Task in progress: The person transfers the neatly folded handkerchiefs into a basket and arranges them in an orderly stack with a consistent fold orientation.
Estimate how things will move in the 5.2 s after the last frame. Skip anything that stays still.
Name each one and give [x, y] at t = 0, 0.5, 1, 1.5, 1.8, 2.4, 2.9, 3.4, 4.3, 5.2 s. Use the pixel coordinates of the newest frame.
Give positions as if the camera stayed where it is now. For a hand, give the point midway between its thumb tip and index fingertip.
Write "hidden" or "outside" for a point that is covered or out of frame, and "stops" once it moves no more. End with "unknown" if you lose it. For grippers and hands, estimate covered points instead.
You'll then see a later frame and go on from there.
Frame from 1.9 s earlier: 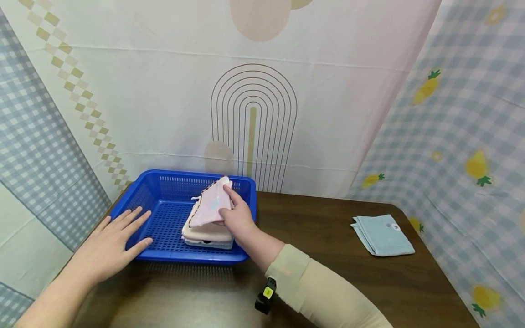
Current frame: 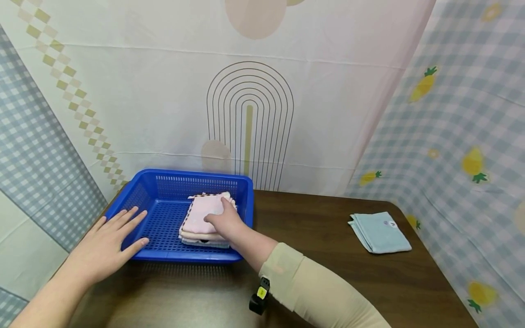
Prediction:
right hand: [215, 207] [216, 207] [215, 201] [223, 198] [229, 201] [246, 210] [260, 216] [272, 224] [290, 233] [308, 240]

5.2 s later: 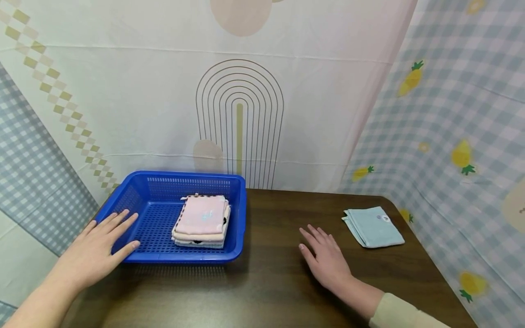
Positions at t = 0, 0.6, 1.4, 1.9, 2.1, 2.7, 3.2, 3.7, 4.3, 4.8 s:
right hand: [302, 237] [320, 233] [343, 224] [352, 221] [356, 219] [371, 217] [377, 216] [376, 217] [377, 218] [380, 219]

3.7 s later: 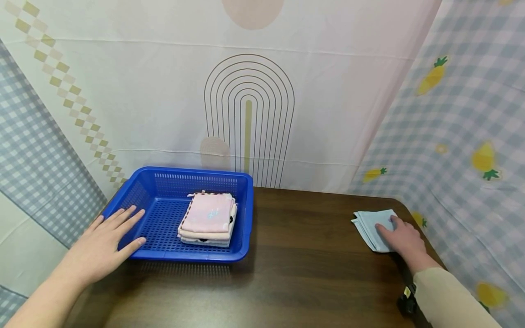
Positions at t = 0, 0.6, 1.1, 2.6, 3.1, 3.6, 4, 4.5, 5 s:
light blue folded handkerchief: [381, 230] [381, 230] [383, 231] [383, 231] [382, 229] [380, 227] [377, 225] [372, 225] [364, 225]
right hand: [387, 220] [388, 221] [392, 223] [388, 224] [389, 221] [388, 218] [387, 215] [382, 215] [375, 214]

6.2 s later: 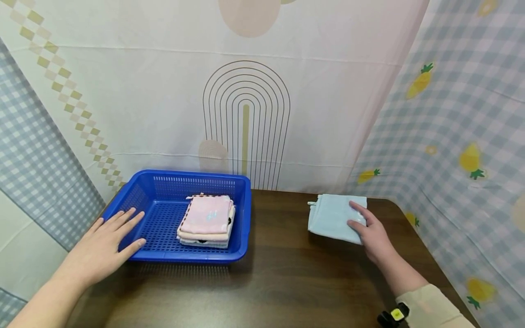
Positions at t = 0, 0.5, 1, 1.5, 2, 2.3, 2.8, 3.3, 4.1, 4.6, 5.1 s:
light blue folded handkerchief: [338, 218] [329, 215] [319, 213] [307, 210] [296, 206] [288, 205] [273, 203] [257, 202] [234, 203] [220, 200] [210, 199]
right hand: [350, 209] [342, 206] [332, 205] [321, 202] [309, 200] [302, 198] [287, 197] [271, 195] [247, 196] [234, 194] [222, 192]

